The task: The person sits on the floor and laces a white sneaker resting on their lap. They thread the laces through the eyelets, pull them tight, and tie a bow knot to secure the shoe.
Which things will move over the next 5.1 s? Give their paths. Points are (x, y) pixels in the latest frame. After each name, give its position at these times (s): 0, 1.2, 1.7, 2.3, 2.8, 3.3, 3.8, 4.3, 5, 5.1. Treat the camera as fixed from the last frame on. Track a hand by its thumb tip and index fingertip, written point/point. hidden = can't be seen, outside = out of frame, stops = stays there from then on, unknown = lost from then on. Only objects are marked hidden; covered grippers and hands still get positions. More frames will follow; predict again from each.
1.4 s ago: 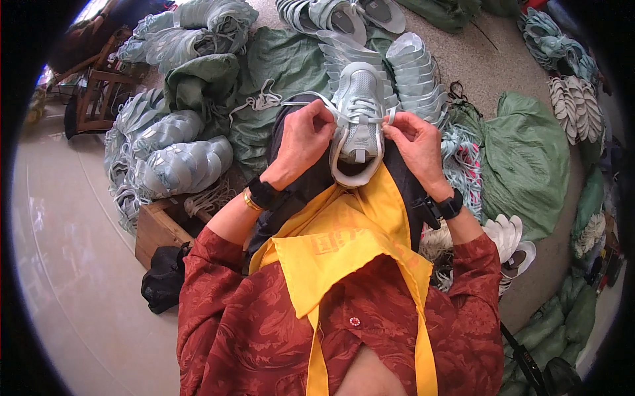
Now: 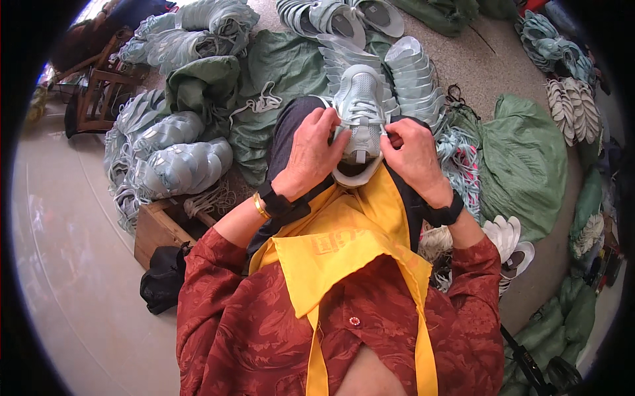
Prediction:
pale mesh sneaker upper: (358, 125) (360, 125) (360, 114) (358, 126) (357, 126) (359, 138) (358, 126) stops
white shoelace: (361, 113) (360, 112) (358, 107) (363, 123) (380, 116) (382, 106) (391, 116) (367, 125) (359, 123) (358, 121)
left hand: (345, 134)/(337, 124) (340, 137)/(338, 126) (338, 135)/(336, 126) (339, 131)/(336, 126) (354, 124)/(347, 122) (367, 143)/(364, 130) (352, 136)/(348, 133) (275, 121)/(278, 129) (319, 126)/(313, 115) (326, 127)/(321, 117)
right hand: (382, 138)/(389, 130) (369, 147)/(373, 142) (350, 130)/(355, 129) (484, 171)/(481, 175) (434, 110)/(424, 115) (431, 111)/(420, 116) (449, 107)/(436, 109) (475, 156)/(470, 162) (385, 133)/(394, 130) (377, 127)/(385, 125)

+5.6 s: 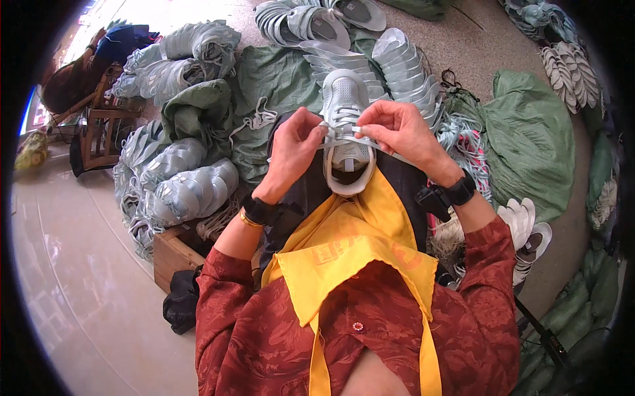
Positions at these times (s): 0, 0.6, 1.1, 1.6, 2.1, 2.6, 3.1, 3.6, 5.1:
left hand: (325, 126)/(323, 129) (331, 116)/(320, 136) (315, 132)/(305, 127) (311, 150)/(308, 147) (294, 154)/(287, 152) (279, 157)/(276, 154) (232, 174)/(230, 171) (217, 179)/(213, 176) (315, 145)/(311, 148)
right hand: (364, 127)/(359, 126) (377, 112)/(377, 119) (388, 114)/(389, 113) (391, 147)/(390, 138) (405, 149)/(404, 144) (420, 144)/(418, 138) (465, 167)/(461, 161) (469, 169)/(465, 164) (383, 138)/(381, 134)

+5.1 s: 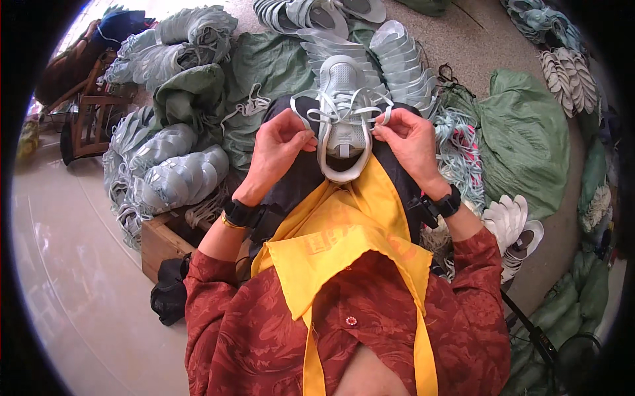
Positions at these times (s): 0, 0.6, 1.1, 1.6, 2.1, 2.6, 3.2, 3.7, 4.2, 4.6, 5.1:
left hand: (309, 131)/(305, 134) (313, 127)/(309, 130) (317, 125)/(314, 127) (319, 125)/(315, 122) (322, 127)/(318, 124) (320, 126)/(315, 124) (327, 132)/(318, 130) (328, 133)/(318, 131) (325, 125)/(310, 120) (318, 125)/(303, 117) (305, 125)/(297, 120)
right hand: (378, 126)/(377, 122) (373, 129)/(378, 123) (372, 136)/(378, 128) (376, 131)/(377, 122) (378, 132)/(373, 127) (347, 133)/(345, 128) (341, 130)/(343, 128) (385, 182)/(392, 182) (383, 132)/(386, 122) (382, 121)/(386, 105) (374, 109)/(376, 112)

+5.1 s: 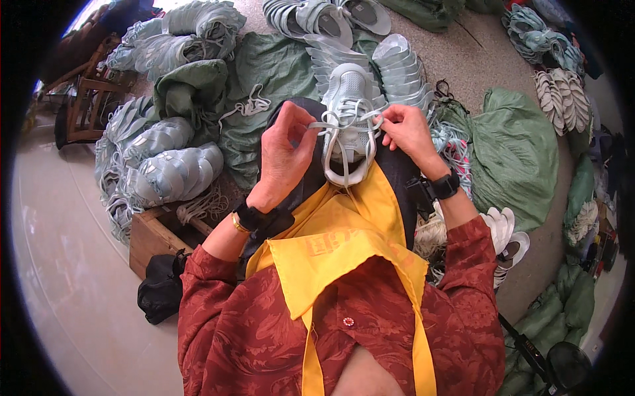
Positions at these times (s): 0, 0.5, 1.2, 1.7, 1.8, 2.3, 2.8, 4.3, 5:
pale mesh sneaker upper: (349, 124) (349, 124) (349, 124) (348, 125) (348, 125) (347, 124) (346, 121) (282, 28) (365, 106)
white shoelace: (349, 119) (348, 119) (349, 118) (349, 121) (349, 121) (348, 122) (347, 117) (240, 27) (349, 89)
pale mesh sneaker upper: hidden hidden hidden hidden hidden hidden hidden (369, 132) (485, 107)
left hand: (313, 128)/(306, 122) (302, 125)/(295, 123) (298, 124)/(293, 123) (296, 128)/(291, 124) (295, 128)/(291, 124) (293, 131)/(287, 125) (342, 192)/(340, 172) (254, 52)/(253, 26) (351, 171)/(355, 155)
right hand: (377, 118)/(378, 121) (398, 133)/(403, 135) (384, 130)/(386, 126) (392, 139)/(397, 142) (392, 141)/(398, 144) (372, 145)/(384, 141) (373, 135)/(380, 134) (415, 161)/(415, 137) (507, 149)/(502, 140)

